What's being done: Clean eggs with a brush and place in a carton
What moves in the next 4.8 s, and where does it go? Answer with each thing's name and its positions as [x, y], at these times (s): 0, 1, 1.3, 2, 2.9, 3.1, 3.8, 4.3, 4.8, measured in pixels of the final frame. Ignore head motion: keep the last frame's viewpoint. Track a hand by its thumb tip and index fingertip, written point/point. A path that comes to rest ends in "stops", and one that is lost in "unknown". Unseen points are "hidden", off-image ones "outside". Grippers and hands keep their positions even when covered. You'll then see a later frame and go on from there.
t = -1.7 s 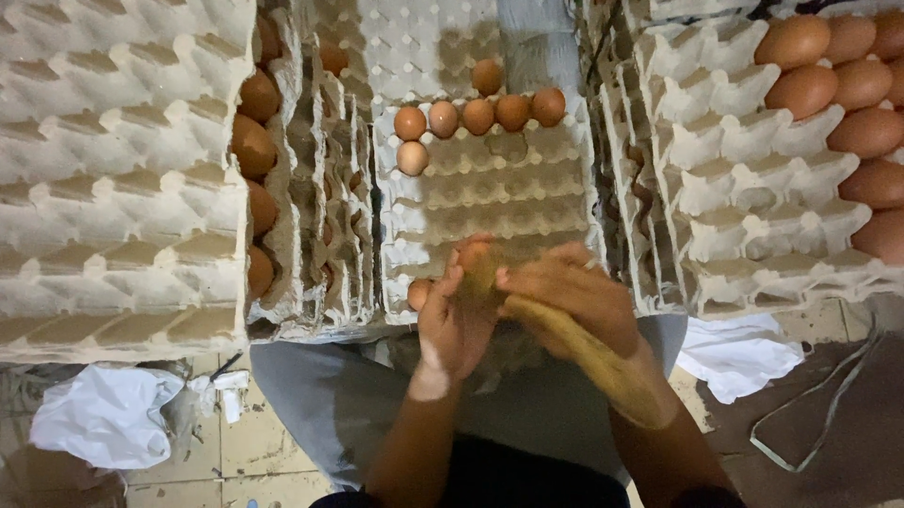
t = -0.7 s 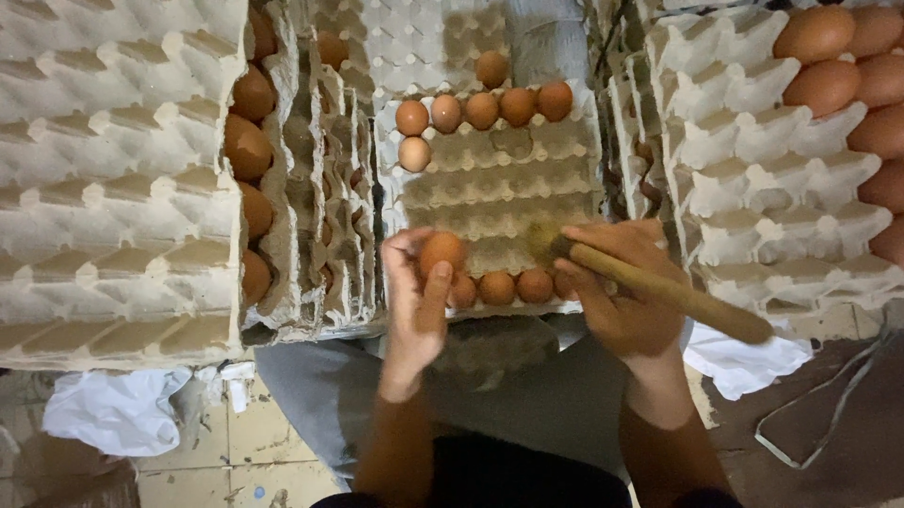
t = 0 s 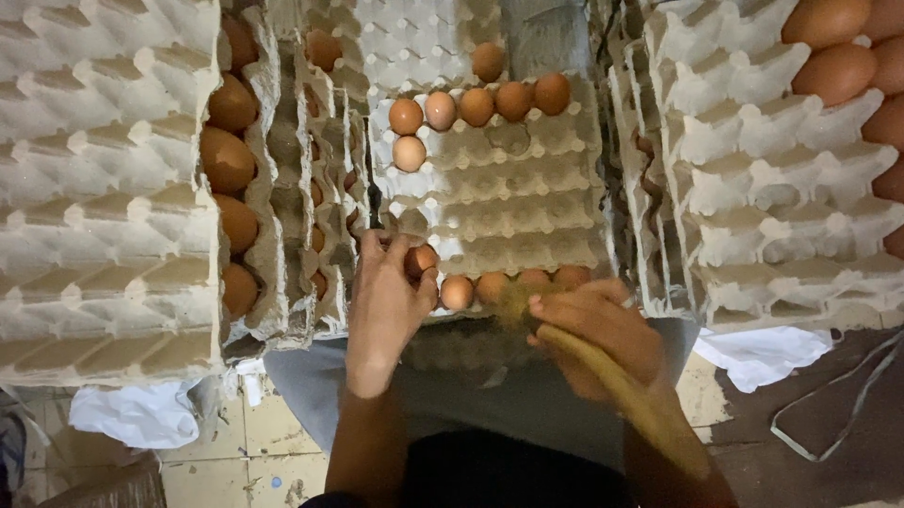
wooden-handled brush: [586, 356] [559, 408] [578, 408] [584, 386] [588, 317] [576, 307] [538, 311] [575, 329] [525, 330]
brown egg: [420, 261] [420, 284] stops
brown egg: [836, 73] [836, 73] [740, 111] [579, 173] [457, 303] [465, 310] [474, 299] [468, 294] [461, 270]
left hand: [431, 275]/[418, 244] [735, 141]/[759, 90] [798, 94]/[834, 51] [581, 173]/[582, 143] [482, 310]/[472, 262] [489, 319]/[478, 269] [478, 300]/[491, 267] [469, 282]/[492, 258] [423, 268]/[470, 238]
right hand: [538, 333]/[532, 314] [522, 428]/[513, 416] [537, 415]/[532, 406] [536, 394]/[534, 376] [517, 300]/[517, 275] [511, 299]/[515, 277] [503, 310]/[496, 301] [499, 313]/[501, 290] [493, 310]/[488, 288]

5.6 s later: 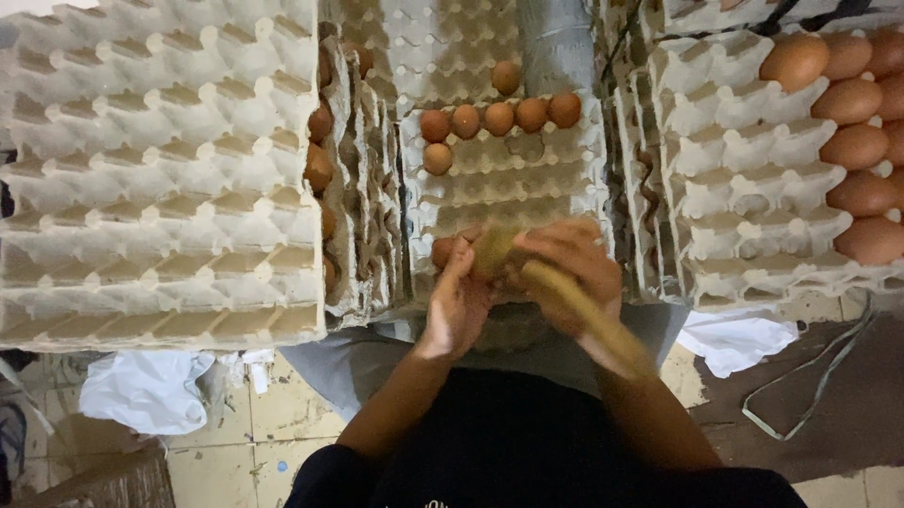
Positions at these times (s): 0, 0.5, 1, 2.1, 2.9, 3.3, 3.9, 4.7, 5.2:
wooden-handled brush: [562, 292] [571, 310] [557, 333] [602, 294] [575, 269] [560, 277] [528, 288] [708, 322] [837, 392]
brown egg: [484, 254] [487, 258] [493, 251] [466, 242] [470, 249] stops
brown egg: [870, 240] [870, 240] [870, 240] [870, 240] [870, 240] [870, 240] [870, 240] [870, 240] [771, 221]
left hand: [468, 250]/[491, 228] [476, 258]/[496, 235] [471, 250]/[497, 227] [478, 256]/[471, 224] [479, 255]/[486, 249] [473, 263]/[477, 264] [512, 318]/[485, 293] [560, 305]/[565, 291] [886, 259]/outside
right hand: [517, 269]/[518, 250] [529, 278]/[526, 259] [507, 300]/[509, 284] [555, 262]/[559, 246] [526, 295]/[546, 271] [516, 302]/[544, 276] [503, 320]/[523, 303] [642, 322]/[666, 284] [790, 393]/[813, 371]

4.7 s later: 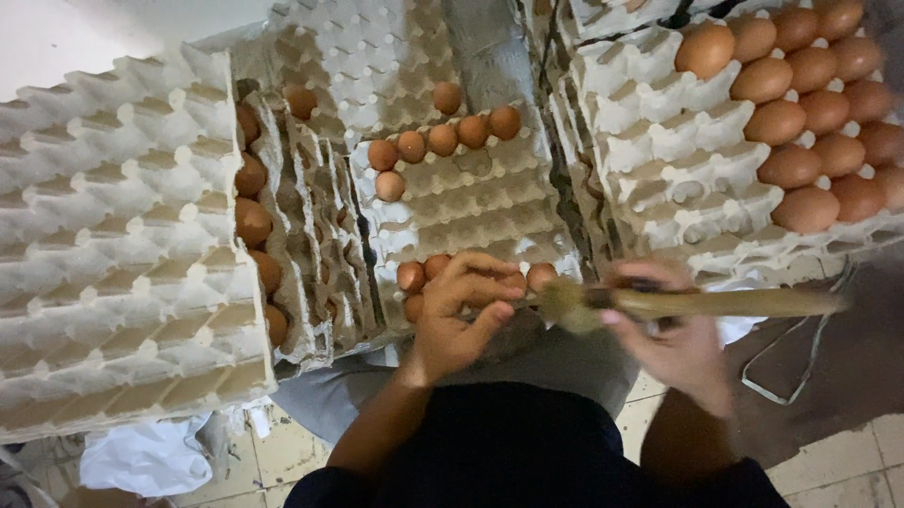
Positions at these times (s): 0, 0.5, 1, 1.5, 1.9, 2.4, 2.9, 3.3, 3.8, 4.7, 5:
wooden-handled brush: [664, 303] [794, 354] [755, 357] [659, 361] [574, 294] [540, 285] [529, 299] [523, 313] [517, 327] [519, 344] [537, 325]
brown egg: [805, 210] [711, 203] [624, 197] [543, 191] [460, 271] [445, 288] [448, 297] [447, 297] [446, 290] [446, 288] [440, 278]
left hand: [515, 309]/[520, 294] [821, 219]/[848, 202] [882, 208]/[872, 205] [541, 204]/[543, 161] [461, 282]/[455, 251] [436, 287]/[457, 259] [434, 287]/[455, 270] [430, 288]/[456, 268] [432, 292]/[455, 268] [430, 290]/[451, 261] [428, 285]/[447, 259]
right hand: [604, 313]/[620, 272] [752, 362]/[770, 337] [704, 365]/[716, 345] [619, 362]/[616, 346] [528, 307]/[546, 278] [486, 315]/[501, 263] [492, 317]/[484, 288] [487, 322]/[473, 306] [496, 323]/[477, 317] [498, 332]/[478, 327] [506, 308]/[491, 301]

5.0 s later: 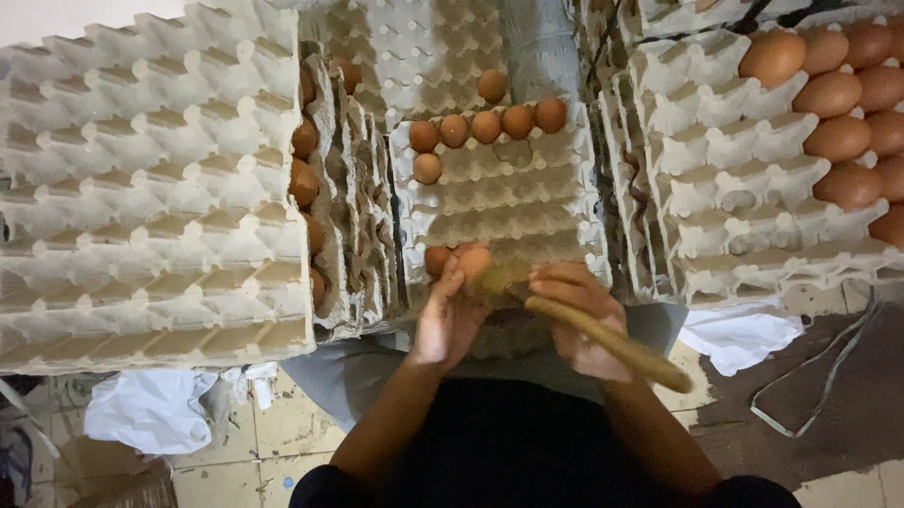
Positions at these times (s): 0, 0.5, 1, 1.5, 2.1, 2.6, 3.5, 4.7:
wooden-handled brush: [576, 320] [585, 300] [584, 267] [568, 316] [562, 312] [556, 338] [584, 290] [552, 330]
brown egg: [476, 265] [485, 278] [487, 273] [478, 280] [481, 289] [492, 286] [485, 263] [454, 159]
left hand: [462, 271]/[482, 247] [501, 301]/[489, 252] [490, 294]/[477, 250] [457, 272]/[487, 252] [466, 277]/[496, 264] [473, 280]/[492, 262] [466, 252]/[480, 235] [646, 142]/[638, 106]
right hand: [545, 301]/[531, 292] [555, 291]/[558, 275] [555, 269]/[557, 255] [533, 304]/[528, 293] [544, 311]/[532, 290] [538, 315]/[524, 313] [563, 284]/[561, 269] [540, 332]/[518, 321]

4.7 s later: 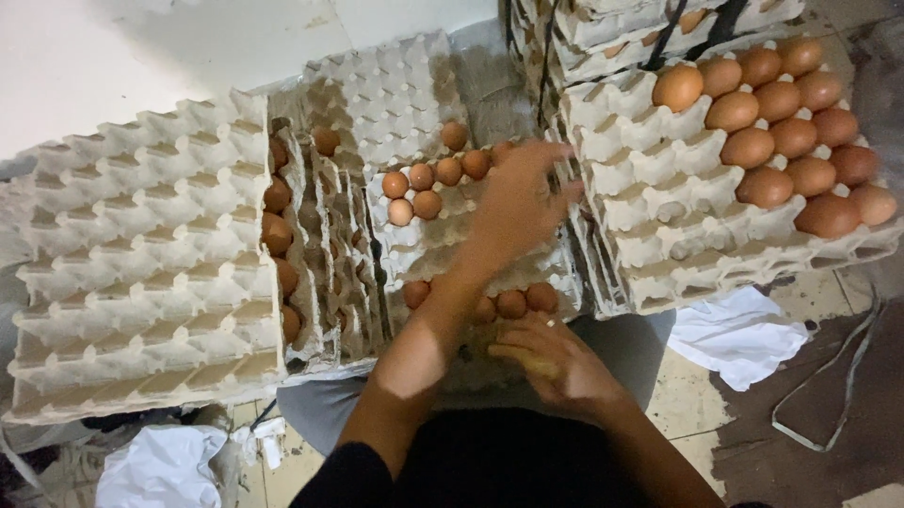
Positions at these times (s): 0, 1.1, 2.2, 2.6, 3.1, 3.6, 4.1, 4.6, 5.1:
wooden-handled brush: [520, 356] [503, 375] [542, 311] [558, 287] [525, 334] [530, 323] [534, 322] [521, 339] [536, 322]
brown egg: [764, 188] [748, 153] [443, 284] [447, 297] [454, 297] [451, 293] [452, 290] [453, 292] [457, 297]
left hand: [578, 178]/[566, 149] [746, 157]/[760, 144] [458, 300]/[443, 264] [452, 312]/[449, 271] [437, 295]/[456, 266] [436, 291]/[457, 268] [436, 291]/[455, 265] [435, 291]/[461, 269] [443, 294]/[466, 277]
right hand: [508, 359]/[487, 350] [516, 378]/[491, 365] [505, 301]/[508, 291] [514, 285]/[521, 273] [488, 323]/[485, 314] [494, 313]/[487, 303] stops

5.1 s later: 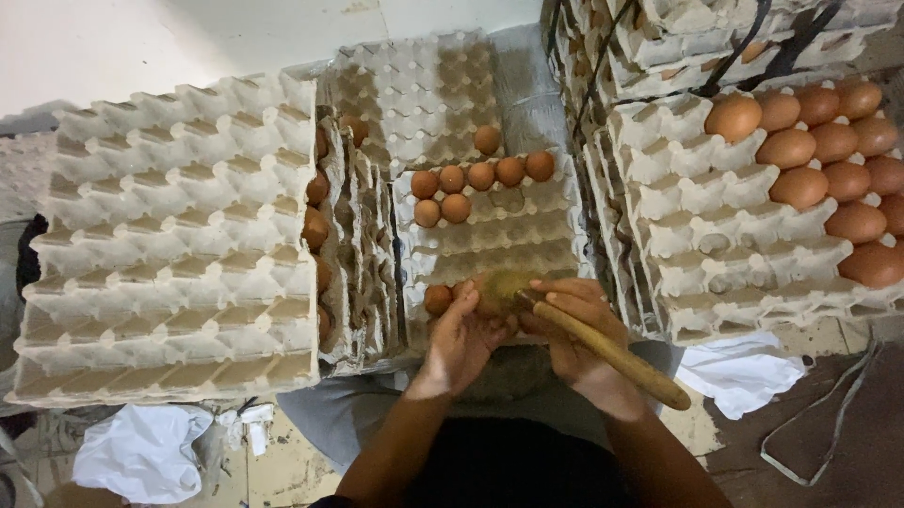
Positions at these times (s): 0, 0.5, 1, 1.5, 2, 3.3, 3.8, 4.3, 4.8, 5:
wooden-handled brush: [579, 330] [566, 360] [590, 313] [594, 316] [590, 310] [561, 380] [568, 392] [607, 349] [591, 384] [584, 339]
brown egg: [489, 296] [491, 289] [488, 299] [483, 296] [448, 260] [428, 246] stops
brown egg: [733, 117] [733, 117] [733, 117] [733, 117] [733, 117] [732, 107] [727, 83] [482, 268] [483, 332] [484, 340]
left hand: [474, 292]/[498, 277] [476, 294]/[503, 282] [492, 318]/[482, 272] [494, 314]/[484, 277] [462, 271]/[448, 243] [729, 130]/[751, 81] [737, 106]/[731, 57] [501, 292]/[466, 242] [492, 355]/[482, 314] [489, 357]/[480, 307]
right hand: [537, 315]/[536, 305] [544, 340]/[540, 323] [557, 307]/[561, 297] [546, 306]/[552, 297] [553, 302]/[560, 294] [553, 372]/[539, 363] [554, 381]/[531, 368] [558, 342]/[574, 330] [538, 355]/[547, 348] [535, 332]/[543, 325]

